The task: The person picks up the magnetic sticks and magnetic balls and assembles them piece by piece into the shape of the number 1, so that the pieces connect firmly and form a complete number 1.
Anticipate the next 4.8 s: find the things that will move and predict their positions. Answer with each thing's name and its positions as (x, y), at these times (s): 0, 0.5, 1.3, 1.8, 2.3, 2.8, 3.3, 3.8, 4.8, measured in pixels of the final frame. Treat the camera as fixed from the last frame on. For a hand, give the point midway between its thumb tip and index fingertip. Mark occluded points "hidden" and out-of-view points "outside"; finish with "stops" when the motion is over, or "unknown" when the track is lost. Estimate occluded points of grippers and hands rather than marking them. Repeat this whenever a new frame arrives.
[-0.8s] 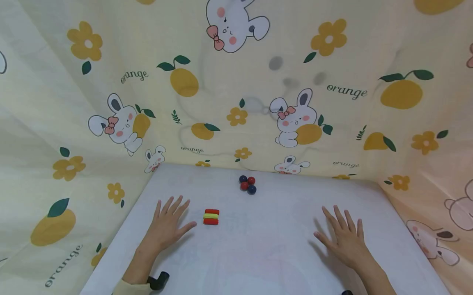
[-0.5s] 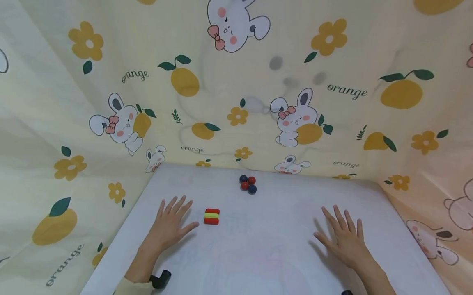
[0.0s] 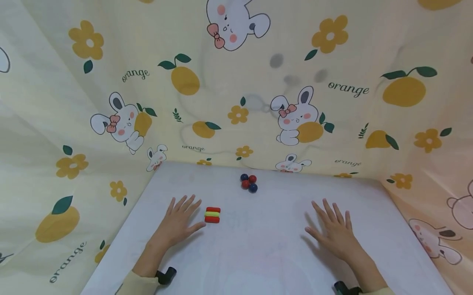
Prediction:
left hand: (207, 213) (213, 215) (219, 216) (218, 217) (219, 213) stops
right hand: (313, 215) (300, 209) (281, 202) (274, 196) (268, 192) (263, 189) (261, 188) stops

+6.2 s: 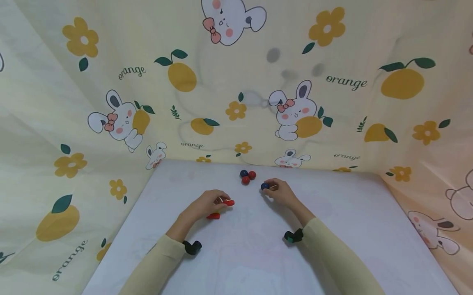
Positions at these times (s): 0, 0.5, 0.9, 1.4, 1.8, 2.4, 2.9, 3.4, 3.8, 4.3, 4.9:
red magnetic stick: (228, 203) (235, 205) (242, 206) (247, 206) (253, 207) (259, 206) (261, 206) stops
left hand: (233, 204) (240, 206) (246, 207) (253, 208) (258, 207) (264, 206) (265, 205) (267, 204) stops

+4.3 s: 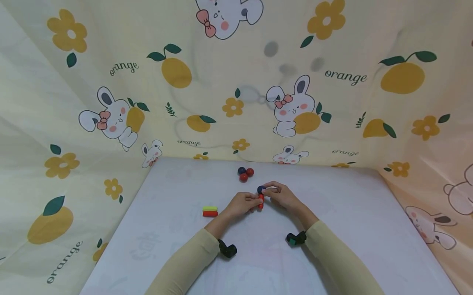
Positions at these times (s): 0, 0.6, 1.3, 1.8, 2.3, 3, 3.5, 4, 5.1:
left hand: (265, 200) (265, 199) (261, 198) (252, 190) (246, 182) (247, 178) (249, 178) (249, 178) (249, 182)

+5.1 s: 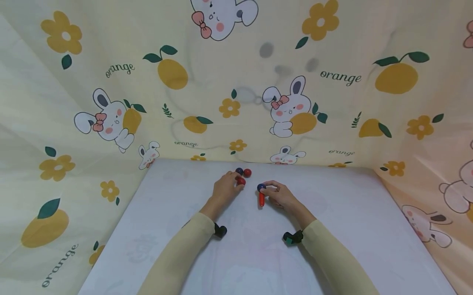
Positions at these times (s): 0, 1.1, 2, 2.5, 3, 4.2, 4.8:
red magnetic ball: (241, 182) (247, 197) (249, 205) (251, 210) (254, 211) (259, 210) (259, 209)
left hand: (246, 183) (252, 197) (254, 206) (257, 211) (259, 212) stops

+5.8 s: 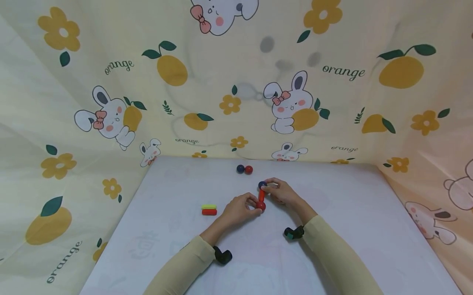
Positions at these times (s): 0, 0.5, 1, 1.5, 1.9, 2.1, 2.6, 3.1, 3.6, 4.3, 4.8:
left hand: (264, 207) (263, 206) (263, 205) (263, 204) (263, 204) (262, 204) (263, 203) (263, 203) (262, 203) (255, 203) (243, 200)
right hand: (267, 185) (267, 185) (270, 185) (271, 191) (269, 197) (268, 199) stops

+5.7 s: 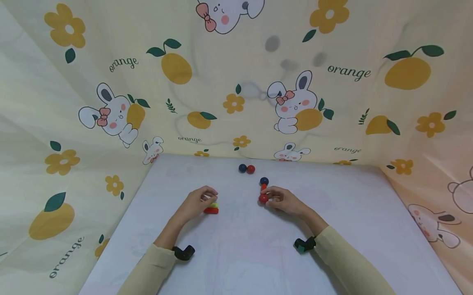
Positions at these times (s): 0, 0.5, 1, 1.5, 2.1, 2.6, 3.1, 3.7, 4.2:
yellow magnetic stick: (213, 205) (213, 205) (213, 205) (212, 205) (212, 201) (213, 200) (219, 200) (231, 201) (242, 204)
left hand: (221, 197) (217, 202) (215, 204) (216, 205) (216, 202) (218, 199) (224, 200) (236, 202) (246, 205)

